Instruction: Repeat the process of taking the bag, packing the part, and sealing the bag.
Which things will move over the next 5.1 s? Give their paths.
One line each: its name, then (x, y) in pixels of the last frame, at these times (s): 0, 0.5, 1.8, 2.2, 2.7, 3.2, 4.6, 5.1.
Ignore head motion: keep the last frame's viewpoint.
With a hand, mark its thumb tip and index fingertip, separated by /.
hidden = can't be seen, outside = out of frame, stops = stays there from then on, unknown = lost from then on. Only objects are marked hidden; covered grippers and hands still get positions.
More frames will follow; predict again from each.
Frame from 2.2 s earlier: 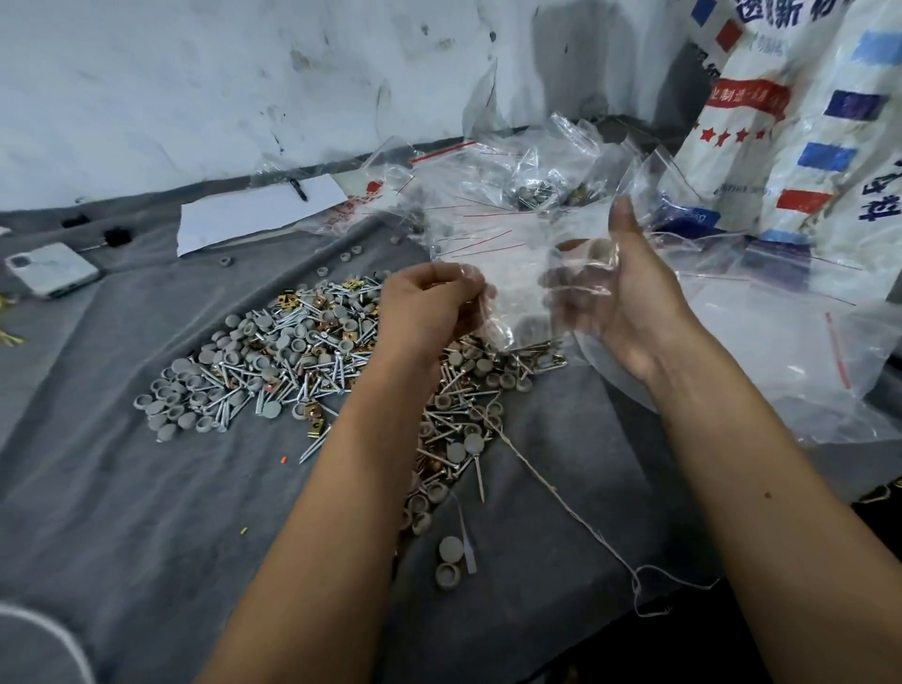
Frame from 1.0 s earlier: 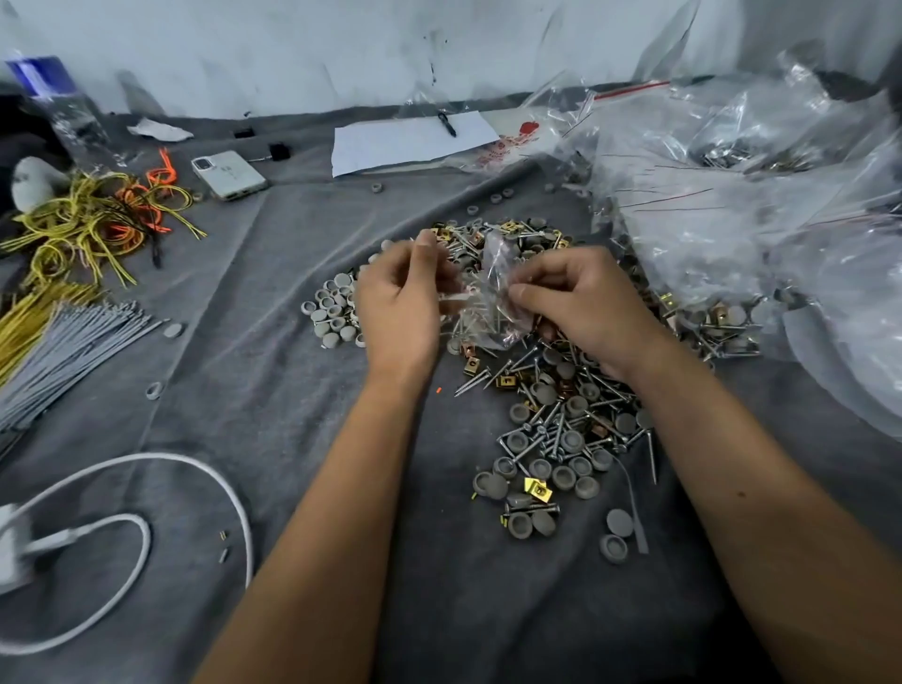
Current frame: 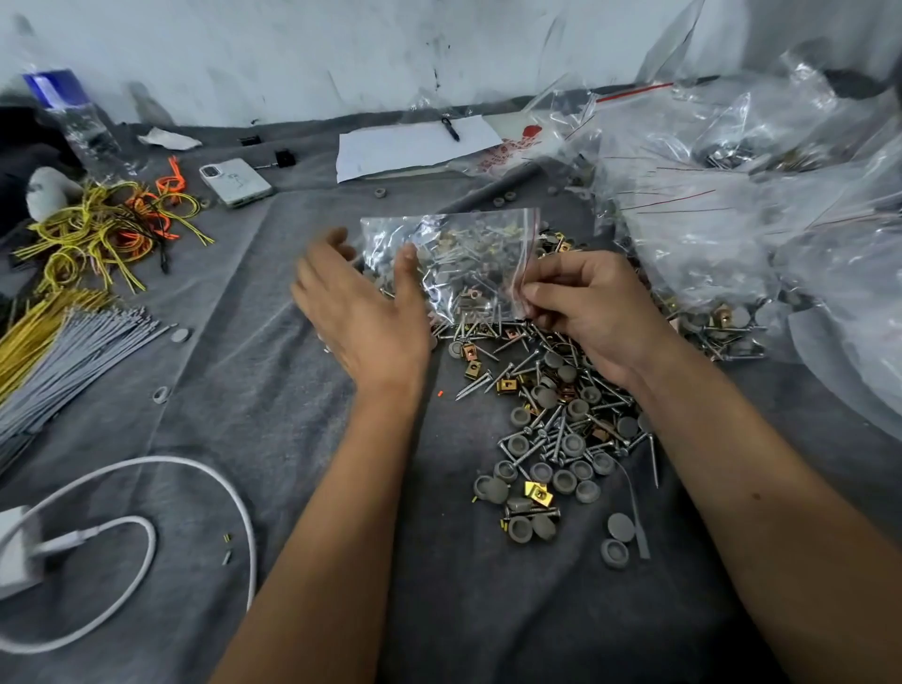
small clear zip bag: (451, 265) (483, 267) (490, 265) (485, 264) (456, 285) (460, 277) (468, 276) (470, 281)
left hand: (401, 242)/(356, 246) (480, 258)/(464, 274) (427, 232)/(449, 269) (423, 261)/(423, 265) (386, 256)/(383, 259) (386, 261)/(382, 263) (396, 264)/(396, 265) (404, 261)/(405, 264)
right hand: (523, 298)/(517, 285) (511, 276)/(515, 270) (505, 290)/(516, 273) (517, 288)/(518, 282) (523, 265)/(525, 265) (551, 243)/(529, 273) (513, 271)/(536, 267) (525, 273)/(536, 275)

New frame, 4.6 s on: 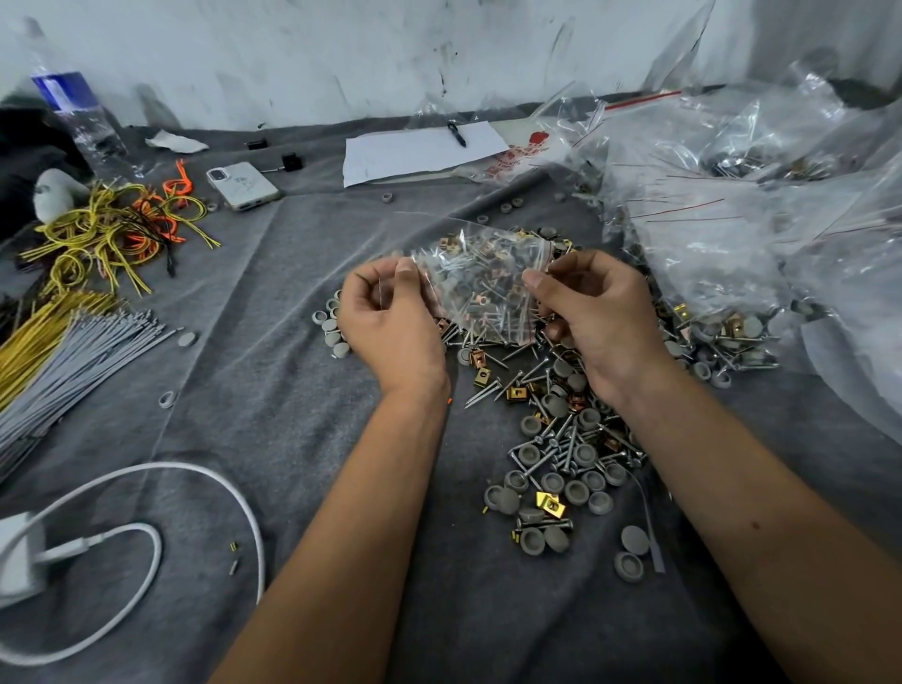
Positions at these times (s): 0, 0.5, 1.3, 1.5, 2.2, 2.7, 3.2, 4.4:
small clear zip bag: (479, 282) (480, 288) (482, 289) (483, 283) (504, 294) (517, 286) (509, 278) (453, 284)
left hand: (406, 270)/(407, 271) (414, 267)/(416, 270) (408, 268)/(409, 270) (402, 264)/(402, 270) (531, 289)/(501, 283) (531, 299)/(509, 309) (506, 302)/(495, 317) (457, 301)/(460, 311)
right hand: (525, 278)/(548, 274) (536, 280)/(547, 282) (521, 291)/(530, 290) (532, 281)/(537, 278) (511, 286)/(514, 306) (526, 265)/(516, 295) (526, 276)/(528, 308) (509, 308)/(512, 303)

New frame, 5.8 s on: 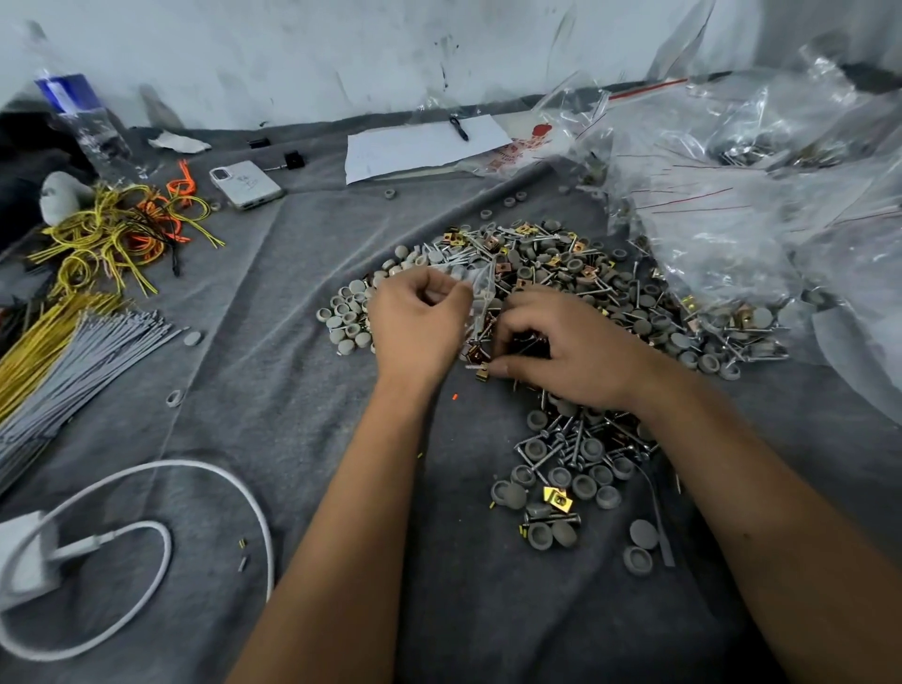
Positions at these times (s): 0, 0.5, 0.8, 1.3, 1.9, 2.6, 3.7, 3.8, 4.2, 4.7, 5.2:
small clear zip bag: (475, 293) (489, 302) (495, 294) (476, 286) (461, 289) (484, 284) (489, 294) (474, 290) (466, 286) (495, 295) (501, 290)
silver screw: (481, 367) (503, 299) hidden hidden hidden hidden hidden hidden hidden hidden hidden
left hand: (464, 287)/(464, 300) (485, 288)/(485, 300) (489, 287)/(491, 299) (463, 283)/(465, 290) (450, 278)/(455, 285) (480, 287)/(485, 299) (475, 278)/(477, 289) (460, 277)/(462, 286) (450, 275)/(455, 283) (481, 284)/(484, 295) (491, 283)/(493, 295)
right hand: (488, 370)/(504, 366) (510, 303)/(506, 292) (507, 310)/(505, 297) (487, 370)/(512, 357) (513, 304)/(518, 305) (529, 290)/(533, 292) (520, 283)/(517, 273) (520, 292)/(523, 281) (519, 328)/(515, 319) (526, 289)/(514, 267) (517, 291)/(516, 277)

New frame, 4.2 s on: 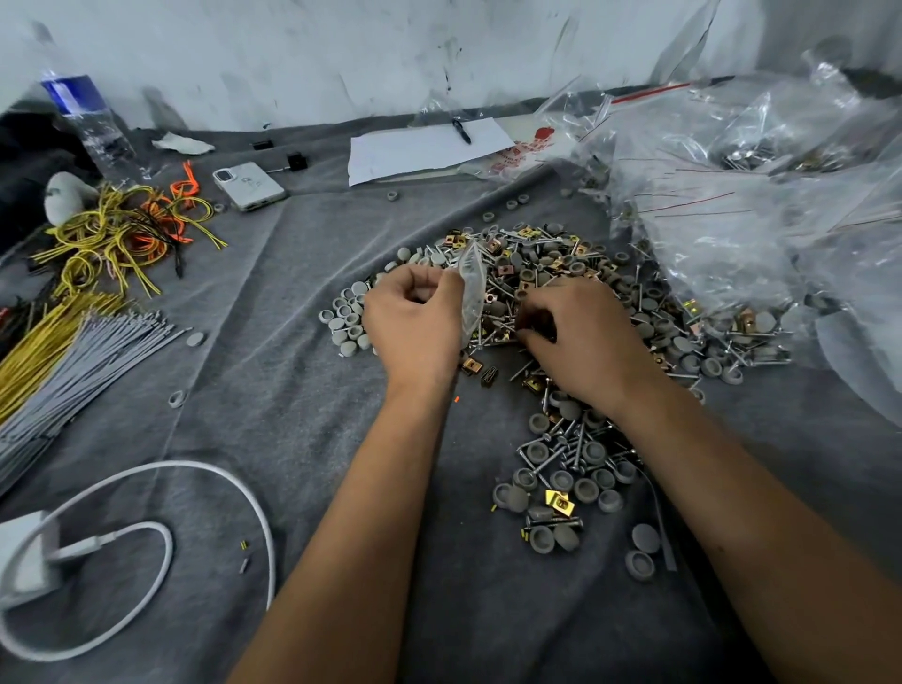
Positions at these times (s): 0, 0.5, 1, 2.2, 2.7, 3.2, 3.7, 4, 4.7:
small clear zip bag: (468, 289) (497, 297) (503, 293) (477, 287) (497, 295) (502, 293) (452, 281) (450, 280) (466, 286)
grey plastic cap: (517, 499) (517, 499) (517, 499) (517, 499) (517, 499) (517, 499) (517, 499) (517, 499) (487, 376)
left hand: (452, 278)/(457, 286) (483, 287)/(486, 297) (493, 286)/(496, 298) (453, 276)/(457, 284) (477, 282)/(480, 295) (482, 280)/(484, 294) (429, 263)/(433, 275) (428, 263)/(432, 276) (445, 269)/(451, 281)
right hand: (521, 330)/(517, 322) (528, 292)/(516, 270) (519, 294)/(518, 280) (512, 353)/(516, 337) (529, 285)/(525, 276) (514, 318)/(505, 300) (486, 463)/(483, 445) (505, 518)/(483, 476) (487, 381)/(497, 369)

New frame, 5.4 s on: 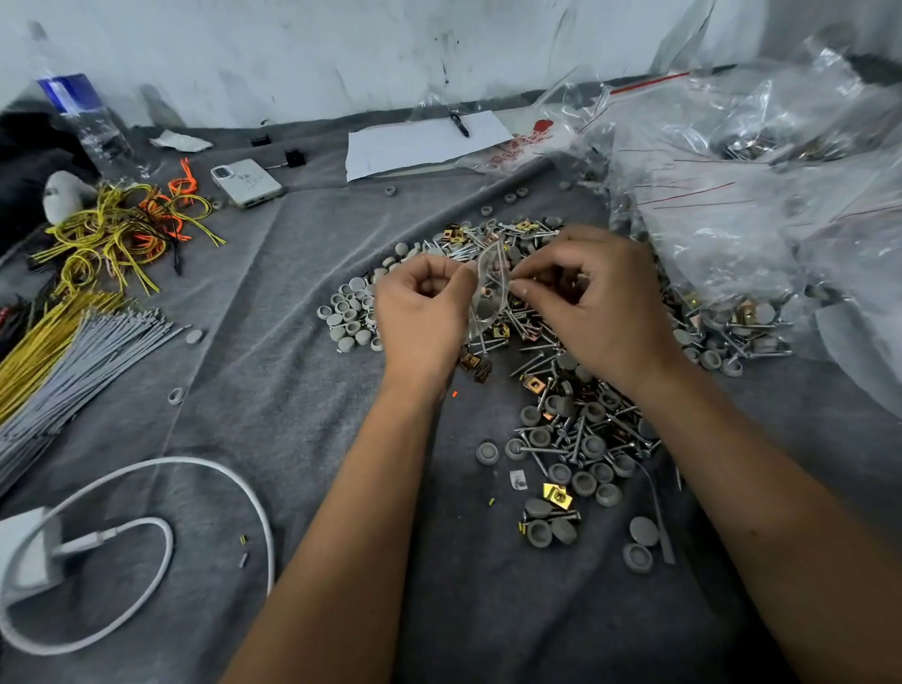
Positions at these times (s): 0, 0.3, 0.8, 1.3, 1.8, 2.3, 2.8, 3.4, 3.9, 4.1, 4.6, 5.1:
small clear zip bag: (488, 286) (465, 280) (468, 277) (493, 285) (474, 281) (472, 280) (481, 282) (502, 294) (476, 287) (475, 283) (493, 289) (503, 295)
grey plastic cap: (486, 453) (486, 453) (473, 408) hidden hidden hidden hidden hidden hidden hidden hidden hidden
grey plastic cap: (538, 533) (538, 533) (538, 533) (538, 533) (538, 533) (537, 531) (491, 354) hidden hidden hidden hidden hidden
grey plastic cap: (516, 448) (516, 448) (516, 448) (516, 448) (516, 448) (516, 448) (516, 448) (516, 448) (516, 448) (521, 427) (505, 321) hidden
left hand: (474, 268)/(477, 279) (443, 263)/(445, 277) (448, 267)/(454, 277) (480, 267)/(478, 281) (454, 266)/(456, 278) (449, 269)/(454, 277) (464, 267)/(468, 281) (498, 273)/(498, 290) (458, 267)/(458, 280) (452, 269)/(455, 280) (474, 275)/(474, 285) (492, 277)/(488, 294)
right hand: (512, 287)/(516, 275) (469, 401)/(479, 386) (464, 423)/(476, 403) (500, 296)/(505, 287) (510, 481)/(489, 454) (523, 542)/(510, 513) (487, 362)/(496, 351) (506, 301)/(514, 286) (502, 417)/(498, 400) (509, 449)/(497, 419) (493, 333)/(506, 325) (512, 296)/(522, 285)

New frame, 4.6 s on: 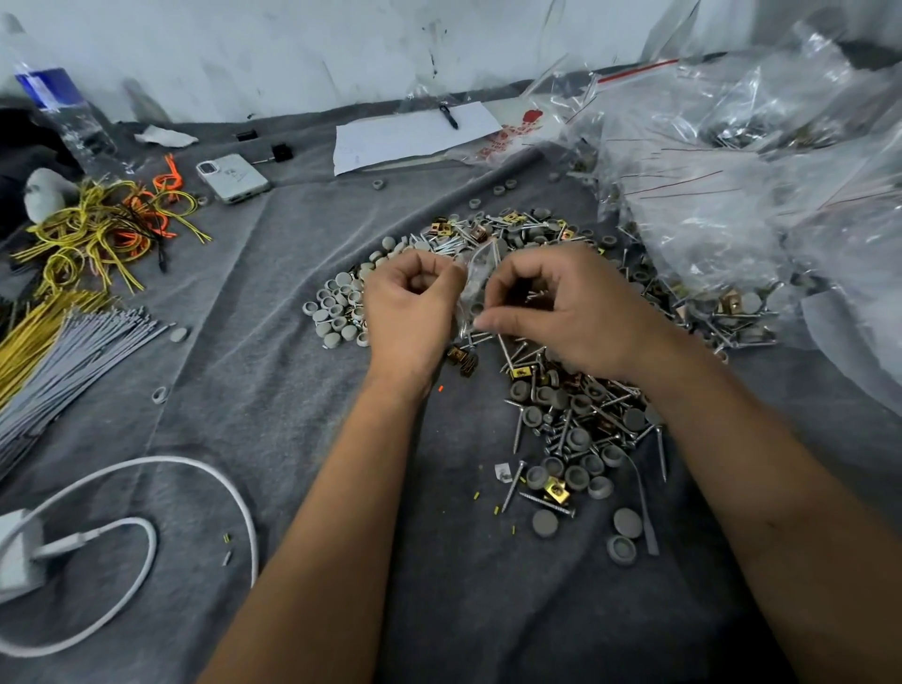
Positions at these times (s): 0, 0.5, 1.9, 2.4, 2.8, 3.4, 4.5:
small clear zip bag: (478, 282) (488, 288) (480, 288) (481, 281) (419, 251) (444, 283) (493, 302)
left hand: (459, 268)/(458, 278) (477, 270)/(472, 287) (464, 269)/(462, 282) (465, 262)/(464, 277) (397, 226)/(396, 240) (438, 254)/(439, 269) (483, 279)/(485, 291)
right hand: (476, 326)/(489, 318) (496, 289)/(506, 277) (496, 319)/(499, 307) (518, 261)/(514, 244) (500, 314)/(494, 302) (485, 329)/(481, 290) (510, 269)/(513, 256)

